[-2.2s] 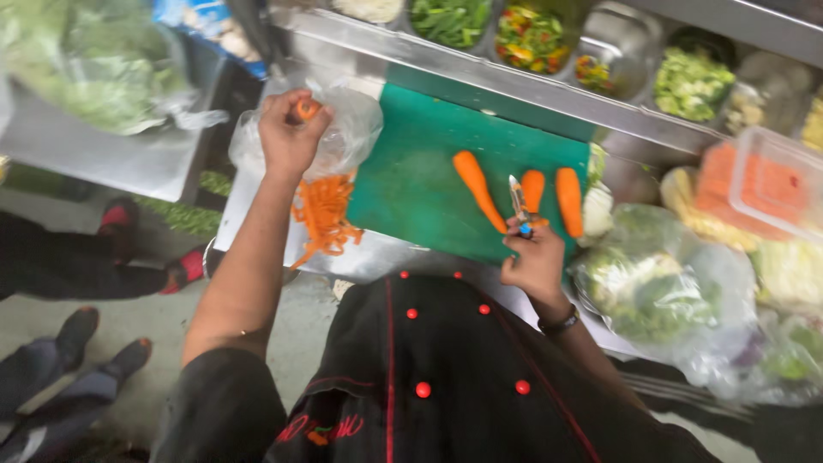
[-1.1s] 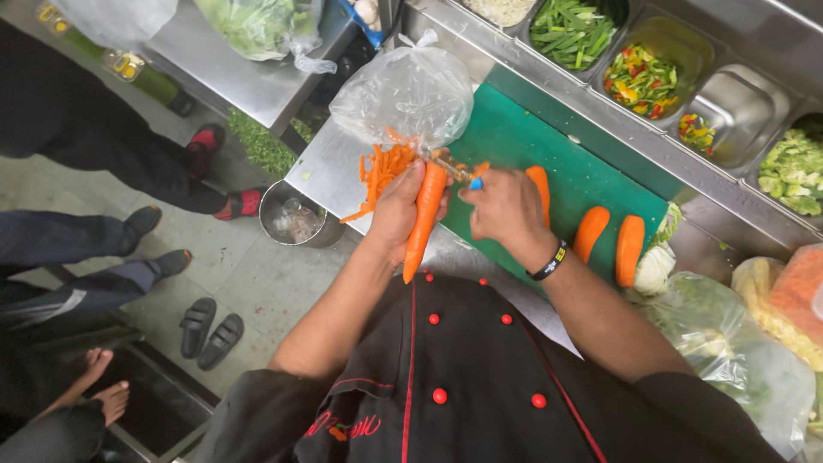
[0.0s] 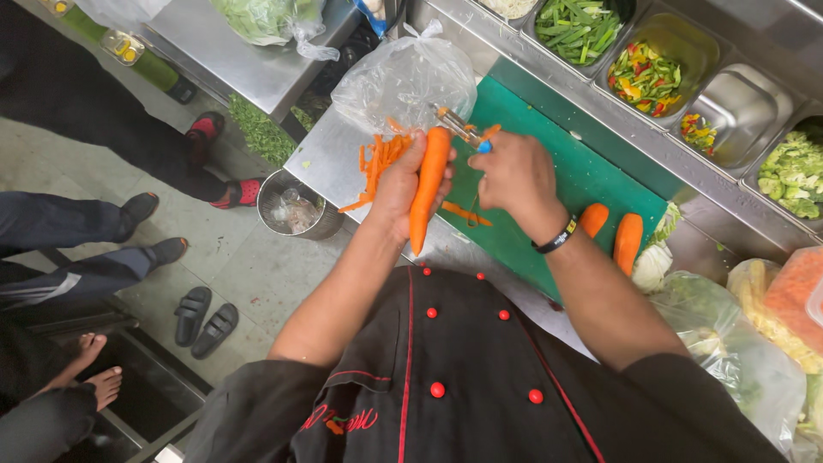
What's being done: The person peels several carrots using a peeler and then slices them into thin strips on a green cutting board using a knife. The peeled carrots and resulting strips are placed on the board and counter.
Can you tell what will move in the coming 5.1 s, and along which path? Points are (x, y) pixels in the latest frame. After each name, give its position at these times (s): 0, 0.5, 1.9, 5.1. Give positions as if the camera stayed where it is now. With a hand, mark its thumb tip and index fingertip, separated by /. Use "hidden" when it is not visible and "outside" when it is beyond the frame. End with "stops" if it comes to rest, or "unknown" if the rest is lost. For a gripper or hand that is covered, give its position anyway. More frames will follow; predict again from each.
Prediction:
long tapered carrot: (428, 188) (422, 191) (424, 190) (413, 226)
blue-handled peeler: (468, 135) (465, 174) (443, 196) (429, 234)
left hand: (418, 137)/(447, 154) (417, 144)/(440, 148) (441, 163)/(437, 155) (430, 197)/(430, 194)
right hand: (483, 184)/(473, 172) (476, 220)/(464, 196) outside unknown

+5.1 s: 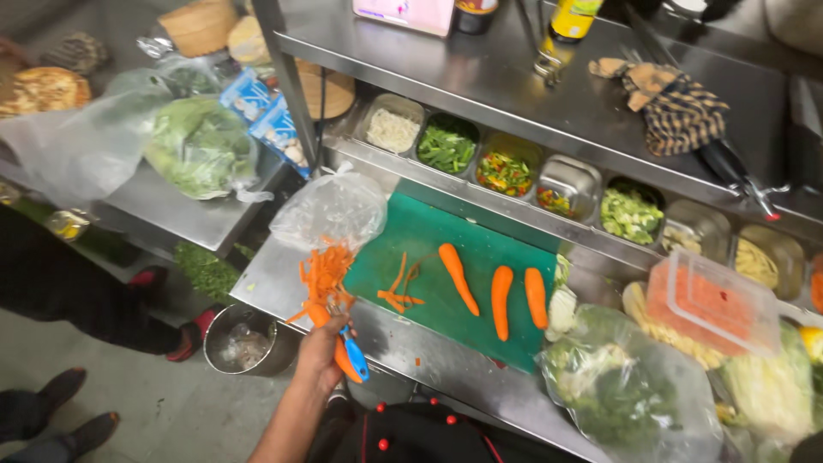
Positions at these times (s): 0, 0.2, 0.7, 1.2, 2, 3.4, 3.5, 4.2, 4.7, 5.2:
long tapered carrot: (336, 343) (342, 332) (407, 287) (402, 269) (414, 300) (366, 297) stops
blue-handled peeler: (351, 347) (357, 337) (423, 294) (459, 270) (461, 272) (400, 278) (400, 278) (403, 283) (401, 282) (405, 274)
left hand: (346, 314)/(347, 312) (353, 307)/(352, 301) (422, 266)/(411, 259) (418, 273)/(405, 262) (413, 306)/(418, 291) (381, 292)/(379, 277) stops

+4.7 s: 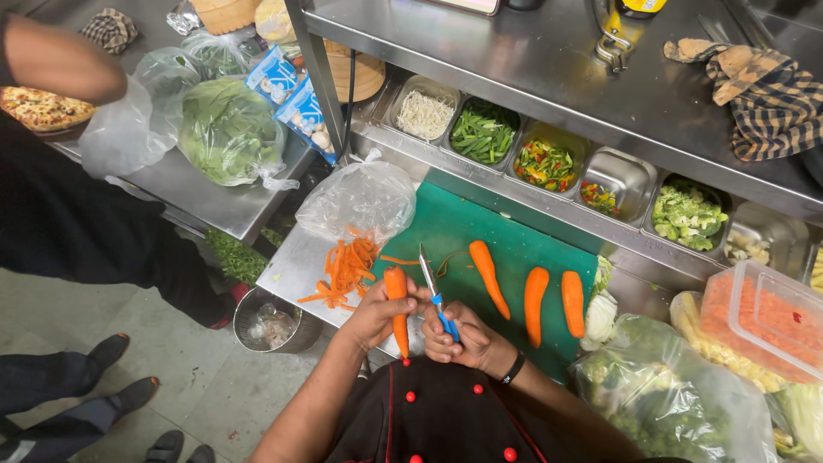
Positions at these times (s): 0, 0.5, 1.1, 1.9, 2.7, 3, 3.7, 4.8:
long tapered carrot: (397, 309) (400, 311) (408, 305) (371, 299) (362, 316) (359, 305) (369, 319) (340, 309)
blue-handled peeler: (436, 296) (440, 287) (455, 287) (514, 92) (521, 17) (437, 255) (395, 266) (373, 307)
left hand: (412, 305)/(411, 290) (417, 306)/(416, 291) (424, 285)/(424, 277) (371, 275)/(371, 271) (348, 285)/(362, 282) (339, 269)/(367, 265) (342, 271)/(374, 269) (321, 274)/(347, 275)
right hand: (444, 314)/(444, 332) (451, 302)/(440, 317) (461, 302)/(449, 307) (520, 137)/(523, 132) (520, 73)/(521, 53) (436, 272)/(432, 263) (410, 288)/(390, 276) (386, 335)/(378, 315)

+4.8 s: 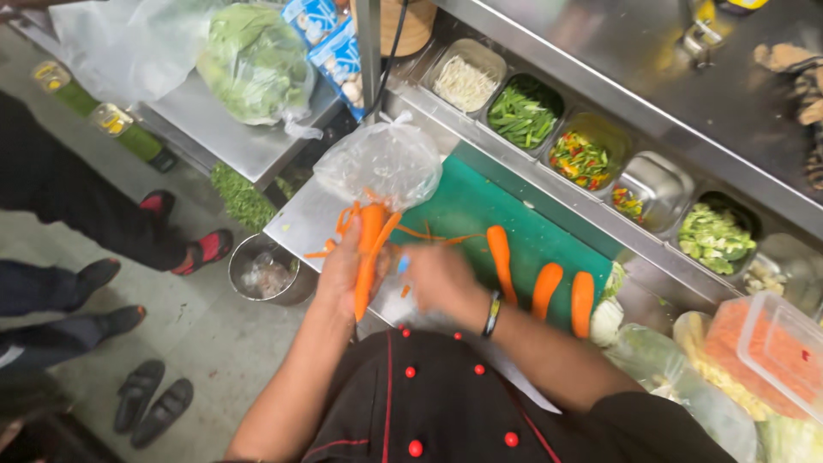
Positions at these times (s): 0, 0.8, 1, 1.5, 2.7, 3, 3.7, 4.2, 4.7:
long tapered carrot: (368, 257) (383, 253) (393, 243) (391, 243) (381, 243) (402, 252) (502, 274) (464, 289) (463, 246)
blue-handled peeler: (401, 261) (415, 305) (429, 214) (427, 266) (391, 307) (445, 258) (522, 287) (483, 290) (476, 255)
left hand: (353, 219)/(380, 225) (376, 224)/(398, 224) (381, 221)/(399, 217) (369, 221)/(383, 216) (361, 217)/(381, 212) (380, 228)/(393, 225) (429, 222)/(427, 208) (445, 284)/(480, 296) (427, 262)/(414, 255)
right hand: (410, 292)/(405, 270) (432, 327)/(420, 320) (437, 275)/(421, 272) (447, 293)/(429, 290) (422, 328)/(409, 327) (445, 287)/(432, 266) (503, 306)/(496, 287) (483, 298)/(464, 303) (470, 270)/(459, 271)

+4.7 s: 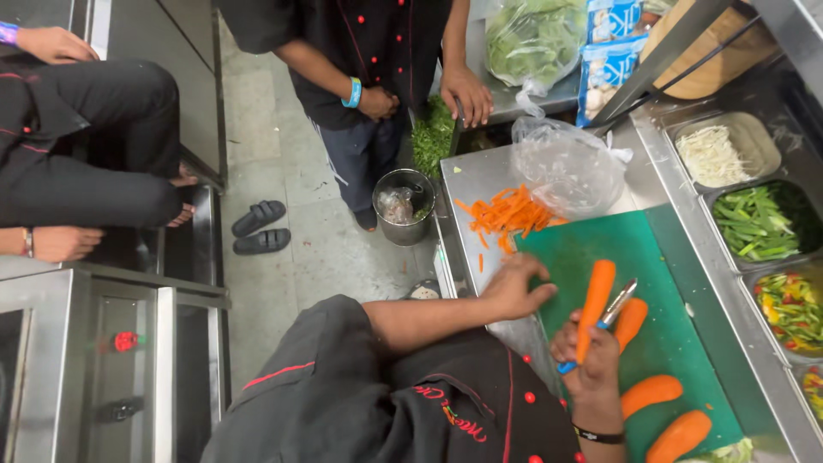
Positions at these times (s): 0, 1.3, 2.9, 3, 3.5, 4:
long tapered carrot: (594, 306) (595, 355) stops
blue-handled peeler: (602, 324) (541, 199) (637, 266) (625, 266) (573, 284) (573, 279)
knotted clear plastic bag: (568, 167) (535, 161) hidden hidden hidden hidden
pile of carrot peels: (511, 213) (520, 222) (444, 121) (444, 121) hidden hidden
left hand: (553, 290)/(545, 275) (516, 228)/(516, 173) (425, 175)/(424, 176) (439, 200)/(432, 190) (540, 237)/(548, 220) (503, 239)/(514, 219)
right hand: (584, 331)/(572, 323) (540, 222)/(535, 213) (632, 262)/(631, 259) (616, 264)/(616, 261) (560, 280)/(564, 280) (558, 277)/(559, 272)

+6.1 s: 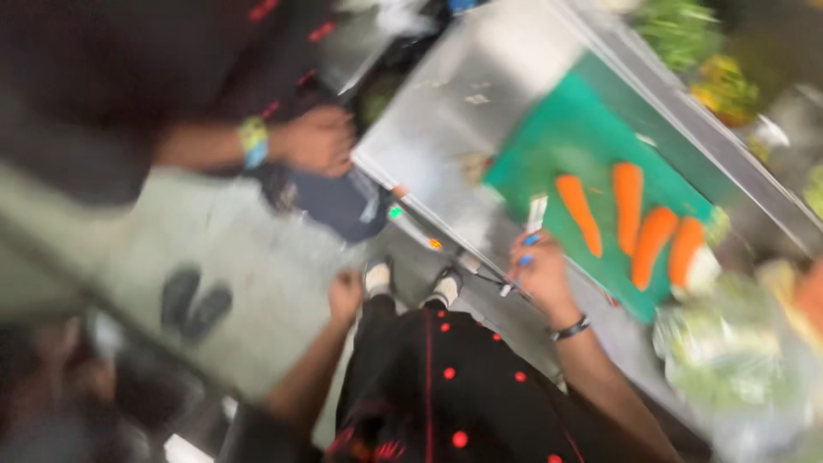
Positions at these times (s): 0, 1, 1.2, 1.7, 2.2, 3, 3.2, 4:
long tapered carrot: (580, 213) (580, 213) (580, 213) (580, 213) (576, 239) hidden hidden (454, 158)
tapered peeled carrot: (628, 206) (628, 206) (628, 206) (628, 206) (628, 206) (595, 214) (603, 211) (481, 134)
curved peeled carrot: (651, 244) (651, 244) (651, 244) (651, 244) (651, 244) (651, 244) (613, 260) (488, 144)
short blunt peeled carrot: (685, 252) (685, 252) (685, 252) (685, 252) (685, 252) (685, 252) (685, 252) (507, 143)
black-handled knife: hidden hidden hidden hidden hidden (727, 234) (696, 208) (526, 98)
left hand: (355, 272)/(355, 278) (630, 283)/(622, 260) (625, 264)/(621, 243) (616, 272)/(616, 249) (681, 303)/(690, 278) (661, 263)/(625, 213) (644, 249)/(636, 214) (483, 137)/(486, 115)
right hand: (522, 264)/(518, 257) outside outside outside outside (658, 308)/(666, 292) (630, 276)/(640, 264) (480, 167)/(485, 153)

